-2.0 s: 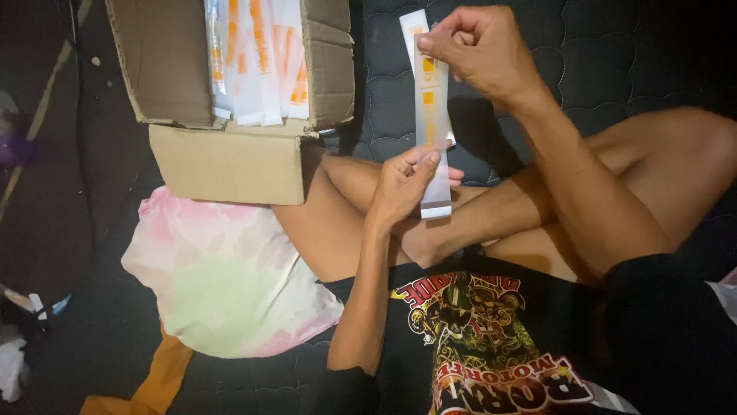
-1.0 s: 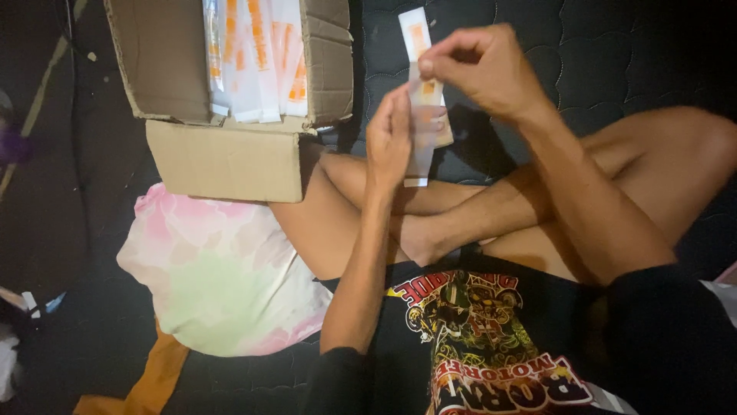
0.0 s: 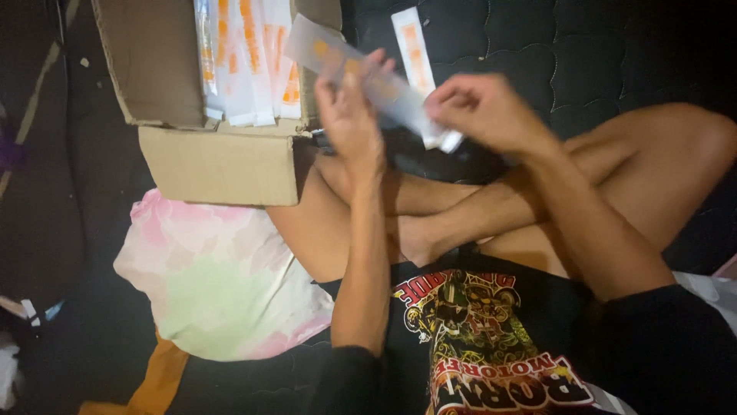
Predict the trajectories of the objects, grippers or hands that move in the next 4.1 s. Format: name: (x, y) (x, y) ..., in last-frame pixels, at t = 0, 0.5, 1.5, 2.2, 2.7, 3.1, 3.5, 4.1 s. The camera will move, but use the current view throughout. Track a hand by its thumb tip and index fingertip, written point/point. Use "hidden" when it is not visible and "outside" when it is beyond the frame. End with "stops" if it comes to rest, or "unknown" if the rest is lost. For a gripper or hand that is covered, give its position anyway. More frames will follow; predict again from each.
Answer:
translucent plastic sleeve with orange print: (374, 84) (444, 87) (450, 81) (505, 74) (446, 86) (446, 86) (448, 85) (442, 117)
left hand: (347, 76)/(342, 69) (326, 106)/(392, 76) (371, 100)/(375, 101) (413, 102)/(417, 94) (355, 112)/(362, 109) (355, 114)/(365, 107) (371, 128)/(372, 109) (406, 101)/(428, 107)
right hand: (431, 113)/(427, 111) (474, 70)/(470, 72) (511, 49)/(517, 34) (422, 112)/(411, 116) (504, 49)/(483, 53) (507, 48)/(486, 50) (503, 57)/(517, 47) (432, 88)/(432, 75)

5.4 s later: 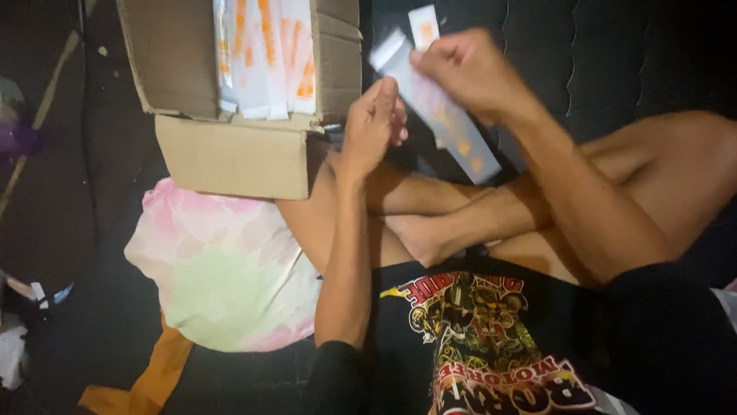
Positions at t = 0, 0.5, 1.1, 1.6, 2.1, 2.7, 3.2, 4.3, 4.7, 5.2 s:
translucent plastic sleeve with orange print: (436, 108) (414, 122) (435, 106) (438, 92) (448, 80) (449, 96) (448, 134) (420, 94) (450, 76) (453, 60)
left hand: (390, 81)/(398, 118) (346, 96)/(378, 90) (365, 122)/(378, 121) (369, 121)/(377, 111) (422, 130)/(419, 125) (420, 121)/(423, 119) (442, 126)/(447, 115) (368, 113)/(373, 118) (399, 117)/(387, 125) (411, 95)/(412, 81)
right hand: (411, 53)/(431, 83) (451, 133)/(449, 133) (501, 82)/(501, 64) (512, 63)/(515, 47) (465, 81)/(461, 64) (480, 87)/(484, 33) (444, 131)/(444, 128) (484, 87)/(470, 108) (478, 74)/(479, 68) (454, 56)/(452, 51)

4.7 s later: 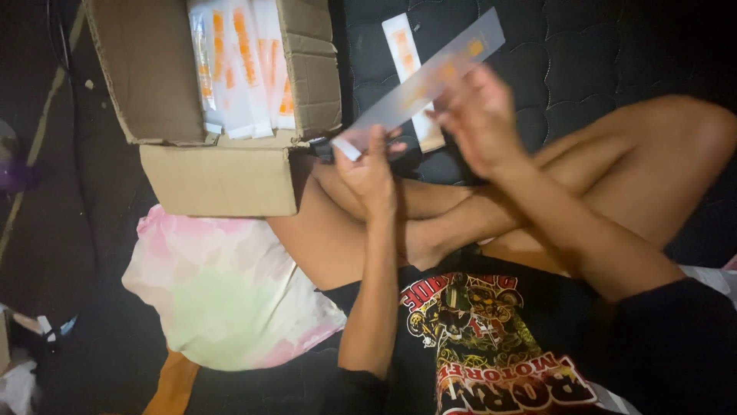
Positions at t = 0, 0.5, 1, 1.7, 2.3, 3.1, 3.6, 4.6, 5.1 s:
translucent plastic sleeve with orange print: (419, 88) (426, 69) (417, 85) stops
translucent plastic sleeve with orange print: hidden hidden hidden hidden hidden hidden (274, 72) (400, 117) (400, 125)
left hand: (377, 129)/(367, 137) (390, 105)/(390, 90) (406, 102)/(393, 82) (365, 95)/(366, 74) (332, 112)/(323, 110) (286, 118)/(268, 105) (258, 89)/(271, 70) (379, 144)/(374, 140) (408, 137)/(385, 113)
right hand: (448, 83)/(449, 76) (427, 64)/(425, 59) (422, 80)/(424, 62) (415, 74)/(408, 55) (319, 120)/(331, 54) (309, 120)/(318, 54) (345, 110)/(337, 71) (461, 83)/(458, 47) (462, 92)/(464, 70)

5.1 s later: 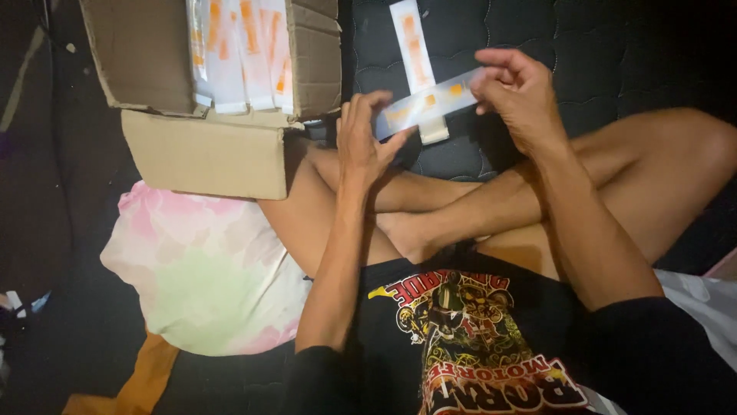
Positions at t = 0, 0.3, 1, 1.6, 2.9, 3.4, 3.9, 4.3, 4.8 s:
translucent plastic sleeve with orange print: (405, 113) (404, 104) (422, 100) (424, 106) (432, 107) (417, 94) (412, 83) (414, 121) (427, 110)
left hand: (414, 126)/(390, 99) (415, 115)/(401, 91) (408, 105)/(407, 105) (443, 80)/(445, 83) (431, 88)/(439, 102) (395, 105)/(406, 107) (392, 100)/(393, 75) (398, 91)/(420, 97) (412, 119)/(423, 130)
right hand: (474, 82)/(477, 59) (472, 72)/(464, 65) (469, 73)/(466, 63) (465, 77)/(460, 64) (470, 52)/(457, 57) (491, 52)/(484, 59) (509, 81)/(475, 56) (464, 71)/(463, 74) (481, 37)/(478, 46)

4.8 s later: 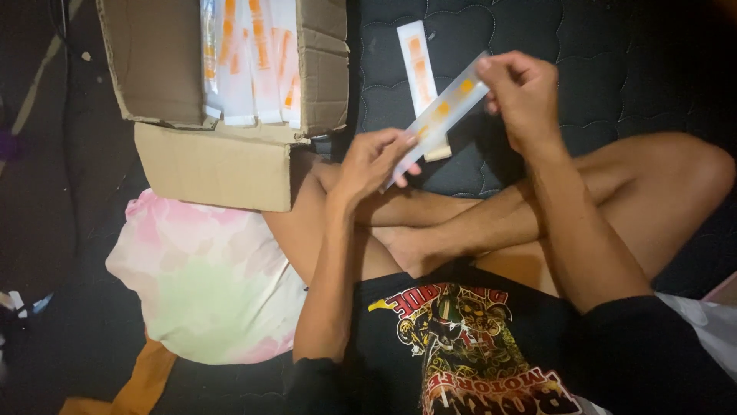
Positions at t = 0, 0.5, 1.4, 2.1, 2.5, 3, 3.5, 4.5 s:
translucent plastic sleeve with orange print: (427, 128) (430, 107) (453, 112) (436, 137) (427, 147) (426, 141) (420, 134) (439, 109)
left hand: (413, 137)/(423, 147) (389, 135)/(400, 140) (422, 156)/(429, 158) (410, 79)/(412, 115) (389, 94)/(402, 115) (375, 101)/(392, 121) (364, 101)/(380, 108) (368, 121)/(377, 125)
right hand: (480, 61)/(477, 69) (479, 73)/(474, 88) (476, 59)/(461, 65) (421, 129)/(421, 140) (421, 157)/(420, 159) (424, 145)/(423, 152) (436, 155)/(432, 144) (493, 83)/(497, 67)

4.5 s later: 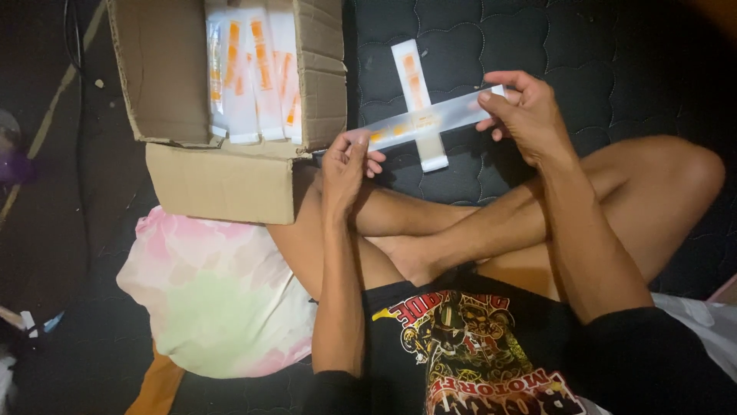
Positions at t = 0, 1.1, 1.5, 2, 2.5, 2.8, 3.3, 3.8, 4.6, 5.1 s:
translucent plastic sleeve with orange print: (431, 121) (430, 121) (438, 118) (428, 115) (430, 116) (447, 117) (424, 138) (414, 135) (435, 123) (439, 121)
left hand: (364, 135)/(373, 139) (358, 141)/(367, 136) (366, 148)/(372, 142) (356, 139)/(364, 137) (355, 142)/(365, 142) (384, 155)/(374, 132) (418, 101)/(429, 114) (418, 177)/(433, 175) (414, 164)/(412, 150) (401, 149)/(406, 145)
right hand: (481, 95)/(485, 80) (490, 89)/(493, 93) (502, 78)/(501, 77) (493, 86)/(496, 82) (495, 83)/(499, 77) (495, 72)/(494, 62) (432, 91)/(442, 113) (416, 72)/(418, 90) (445, 66)/(428, 69) (473, 68)/(466, 70)

